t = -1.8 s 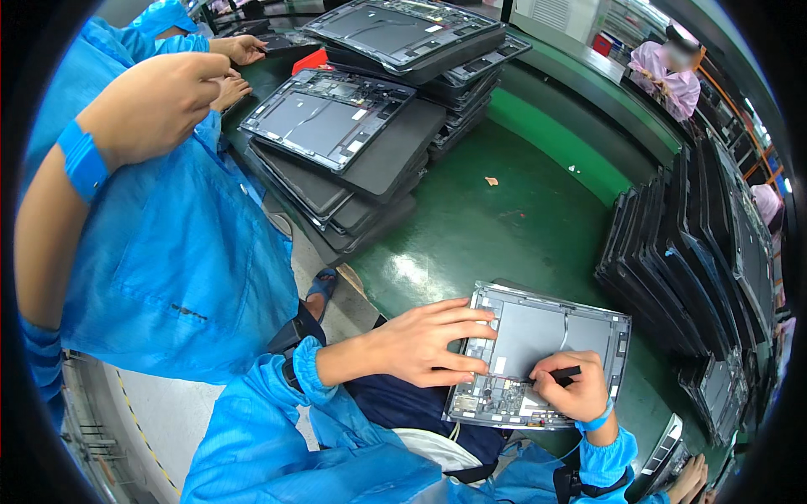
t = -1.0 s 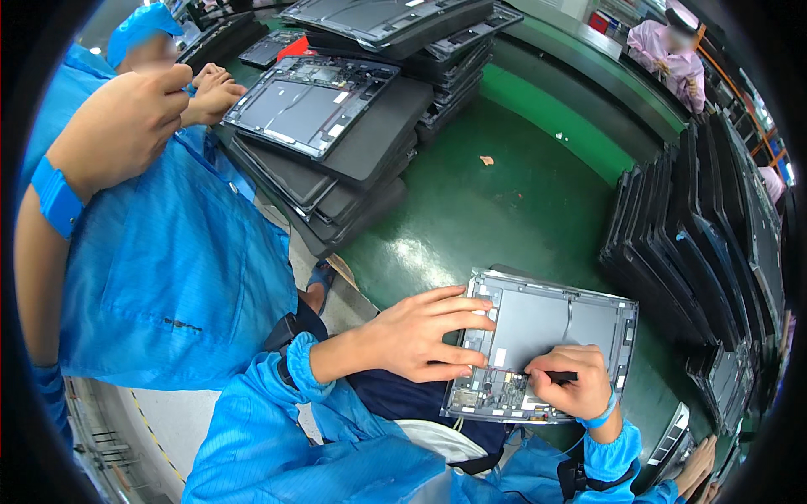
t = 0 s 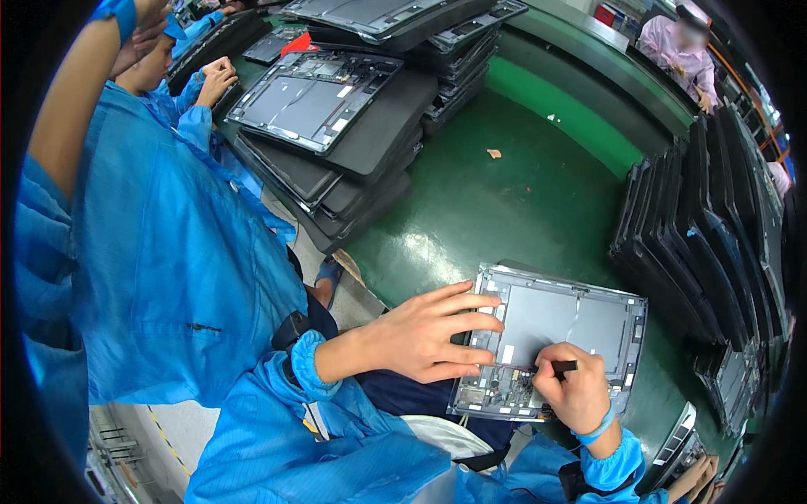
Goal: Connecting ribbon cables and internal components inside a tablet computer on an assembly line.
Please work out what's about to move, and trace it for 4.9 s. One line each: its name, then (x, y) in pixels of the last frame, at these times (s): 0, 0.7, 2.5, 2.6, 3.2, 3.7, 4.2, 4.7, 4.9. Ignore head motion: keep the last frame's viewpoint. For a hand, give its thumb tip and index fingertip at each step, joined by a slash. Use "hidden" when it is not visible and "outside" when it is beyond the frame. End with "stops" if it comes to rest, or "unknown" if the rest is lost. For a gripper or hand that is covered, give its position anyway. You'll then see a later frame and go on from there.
open tablet with exposed battery and circuit board: (552, 345) (551, 343) (552, 353) (547, 352) (487, 330) (456, 236) outside outside outside
thin black pry tool: (560, 367) (564, 367) (613, 396) (646, 391) (625, 442) hidden hidden hidden hidden
left hand: (471, 375)/(487, 364) (468, 374)/(478, 363) (464, 354)/(479, 338) (463, 330)/(472, 283) (398, 316)/(397, 285) (197, 68)/(233, 31) (160, 29)/(171, 25) outside outside
right hand: (535, 370)/(540, 364) (537, 371)/(536, 368) (588, 379)/(577, 373) (649, 379)/(642, 348) (630, 425)/(635, 393) unknown

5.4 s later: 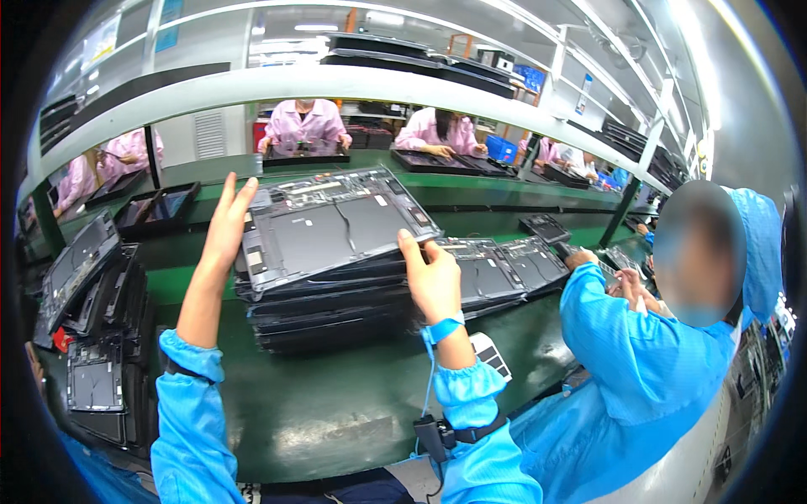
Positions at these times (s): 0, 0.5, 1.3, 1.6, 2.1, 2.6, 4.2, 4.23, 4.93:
open tablet with exposed battery and circuit board: (335, 227) (301, 296) (273, 437) (310, 428) (304, 436) (307, 432) (317, 426) (317, 427) (306, 427)
thin black pry tool: hidden hidden hidden hidden (393, 401) (358, 422) (333, 436) stops
left hand: (254, 176)/(234, 175) (104, 277)/(127, 231) (270, 479)/(280, 468) (355, 470)/(379, 459) (278, 487)/(259, 466) (287, 476)/(279, 464) (298, 457)/(284, 443) (298, 458)/(285, 444) (276, 482)/(275, 469)
right hand: (399, 231)/(407, 244) (411, 282)/(406, 256) (358, 402)/(357, 386) (421, 391)/(417, 380) (404, 379)/(400, 376) (354, 416)/(348, 426) (318, 445)/(318, 444) stops

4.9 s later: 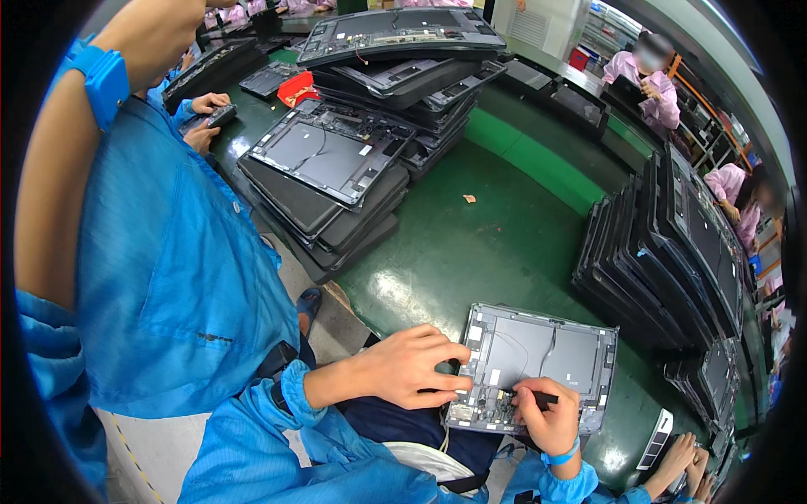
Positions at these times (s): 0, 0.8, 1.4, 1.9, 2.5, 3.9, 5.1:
thin black pry tool: (541, 397) (538, 408) (538, 410) (540, 415) (526, 397) (551, 400) (575, 394)
left hand: (452, 394)/(468, 385) (462, 384)/(474, 379) (461, 384)/(472, 379) (464, 388)/(477, 382) (465, 386)/(474, 382) (460, 386)/(473, 384) (472, 343)/(482, 333)
right hand: (519, 391)/(515, 389) (519, 396)/(521, 393) (520, 398)/(522, 394) (524, 402)/(527, 399) (500, 394)/(500, 387) (521, 398)/(520, 393) (549, 381)/(547, 383)

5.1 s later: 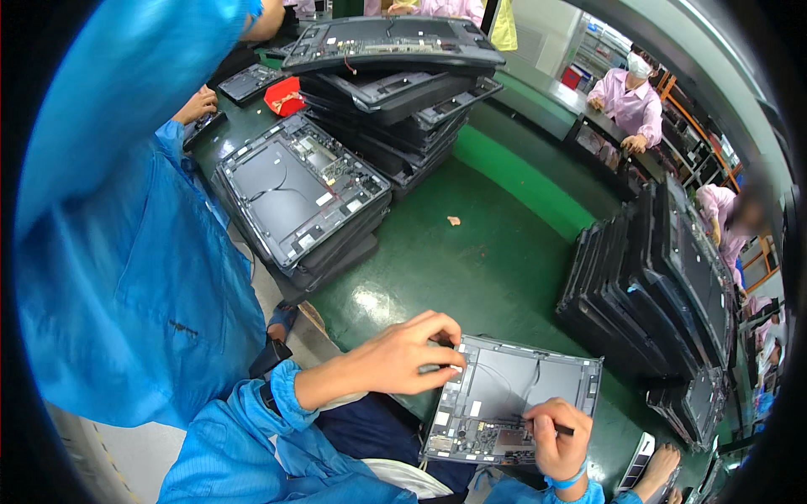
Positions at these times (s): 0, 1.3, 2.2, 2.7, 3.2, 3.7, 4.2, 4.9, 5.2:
thin black pry tool: (556, 427) (499, 346) (524, 355) (513, 357) (515, 360) (516, 391) (535, 397) (508, 362) (516, 364)
right hand: (530, 414)/(528, 416) (499, 359)/(493, 333) (493, 363)/(489, 358) (485, 364)/(483, 358) (491, 363)/(491, 359) (491, 381)/(495, 380) (506, 387)/(505, 389) (484, 365)/(485, 363) (491, 365)/(493, 365)

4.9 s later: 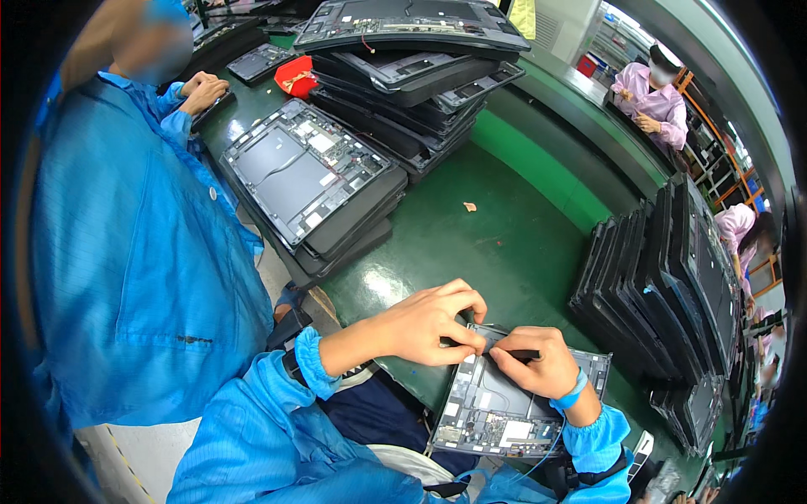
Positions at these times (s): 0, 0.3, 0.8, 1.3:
thin black pry tool: (520, 354) (528, 356) (514, 409) (528, 392)
left hand: (468, 354)/(477, 351) (467, 356)/(480, 350) (468, 353)/(480, 350) (462, 391)/(489, 378)
right hand: (495, 355)/(496, 354) (503, 356)/(504, 356) (489, 400)/(494, 400) (500, 383)/(504, 389)

